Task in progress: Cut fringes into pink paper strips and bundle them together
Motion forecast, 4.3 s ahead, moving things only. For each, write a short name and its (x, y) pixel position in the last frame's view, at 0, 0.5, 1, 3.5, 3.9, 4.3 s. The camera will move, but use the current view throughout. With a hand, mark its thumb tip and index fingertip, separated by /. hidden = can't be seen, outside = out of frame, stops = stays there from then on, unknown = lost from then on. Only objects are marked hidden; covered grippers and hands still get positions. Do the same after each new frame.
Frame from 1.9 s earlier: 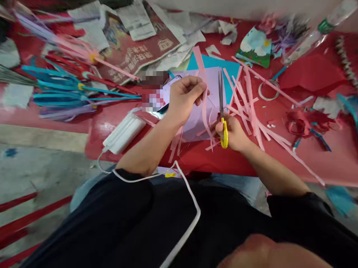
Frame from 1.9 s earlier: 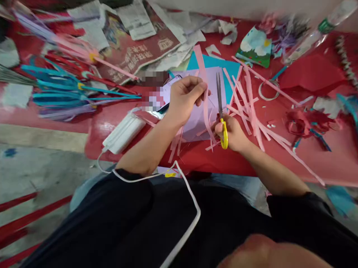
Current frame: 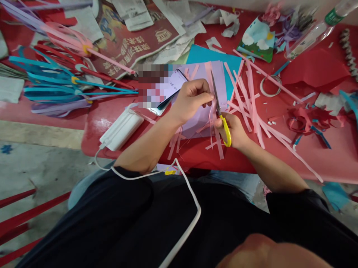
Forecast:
yellow-handled scissors: (219, 112) (219, 113) hidden (219, 118) (217, 120) (219, 116)
pink paper strip: (214, 103) (213, 103) (217, 112) (206, 91) (203, 88) (206, 91)
left hand: (213, 97)/(206, 101) (214, 96)/(207, 101) (218, 107)/(211, 108) (205, 76)/(198, 90) (205, 73)/(197, 89) (215, 79)/(207, 83)

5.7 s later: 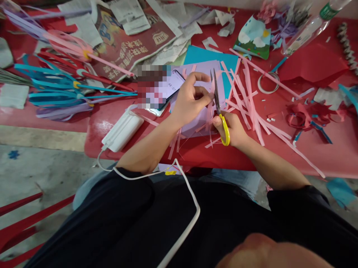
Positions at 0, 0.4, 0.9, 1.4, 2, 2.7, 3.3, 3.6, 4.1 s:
yellow-handled scissors: (219, 112) (219, 111) (218, 111) (219, 110) (217, 112) (223, 110) (227, 108) stops
pink paper strip: (212, 97) (212, 96) (211, 95) (211, 95) (208, 97) (216, 85) (225, 83) (226, 83) (218, 79)
left hand: (215, 95)/(209, 82) (219, 96)/(208, 97) (216, 97)/(207, 98) (215, 98)/(209, 103) (212, 108)/(216, 108) (217, 85)/(208, 99) (222, 109)/(211, 116) (223, 113)/(210, 118) (213, 94)/(203, 104)
right hand: (212, 121)/(217, 128) (211, 121)/(215, 127) (204, 121)/(214, 127) (205, 122)/(218, 125) (203, 125)/(215, 126) (208, 120)/(216, 125) (218, 115)/(216, 125) (220, 114)/(218, 123) (213, 116)/(220, 123)

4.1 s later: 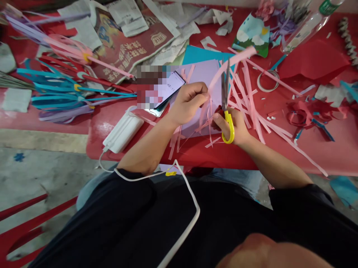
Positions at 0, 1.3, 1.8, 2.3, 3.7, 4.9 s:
yellow-handled scissors: (227, 109) (236, 99) (244, 95) hidden (215, 112) (215, 111)
pink paper strip: (216, 78) (212, 99) (215, 89) (210, 91) (198, 84) (200, 72)
left hand: (211, 94)/(201, 104) (205, 78)/(197, 95) (219, 101)/(216, 103) (215, 88)/(207, 97) (200, 79)/(199, 90) (201, 81)/(201, 92)
right hand: (212, 115)/(220, 122) (215, 109)/(227, 106) (217, 105)/(230, 107) unknown

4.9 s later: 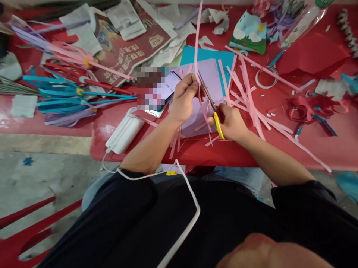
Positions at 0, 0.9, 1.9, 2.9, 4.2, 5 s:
yellow-handled scissors: (214, 109) (214, 104) (214, 105) (214, 106) (215, 106) (219, 102)
pink paper strip: (196, 71) (197, 71) (196, 71) (194, 72) (197, 77) (199, 78)
left hand: (198, 80)/(199, 91) (201, 83)/(200, 93) (200, 80)/(197, 92) (200, 80)/(198, 92) (207, 84)/(201, 97) (206, 83)/(203, 96)
right hand: (203, 121)/(219, 118) (207, 116)/(222, 113) (205, 116)/(222, 114) (204, 118)/(220, 115) (203, 116)/(221, 118) (208, 109)/(222, 117)

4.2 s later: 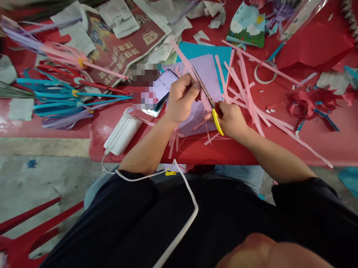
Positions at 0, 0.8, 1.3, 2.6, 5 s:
yellow-handled scissors: (212, 104) (217, 99) (218, 101) (250, 72) (256, 82)
pink paper strip: (192, 74) (194, 75) (194, 80) (181, 104) hidden
left hand: (202, 81)/(198, 95) (201, 80)/(199, 94) (196, 78)/(196, 92) (184, 97)/(174, 102) unknown
right hand: (201, 115)/(219, 116) (205, 108)/(220, 115) (208, 118)/(218, 112) (235, 78)/(242, 87) (256, 69)/(258, 66)

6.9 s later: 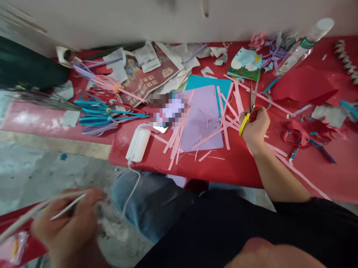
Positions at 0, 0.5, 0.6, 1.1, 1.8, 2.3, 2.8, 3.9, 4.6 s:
yellow-handled scissors: (251, 109) (257, 111) (260, 109) (246, 122) (208, 144) (197, 154) (196, 158) stops
pink paper strip: (241, 109) (241, 118) (240, 122) (220, 133) (186, 137) (178, 140) (171, 137) (173, 140) (179, 141)
white cable with yellow tie: (73, 203) (84, 213) (87, 215) (104, 231) stops
right hand: (244, 114)/(248, 114) (243, 113)/(252, 115) (243, 113)/(253, 115) (221, 127)/(234, 128) (191, 154)/(203, 147) (186, 168)/(199, 161) (185, 170)/(198, 163) (185, 169)/(201, 165) (185, 170)/(197, 167)

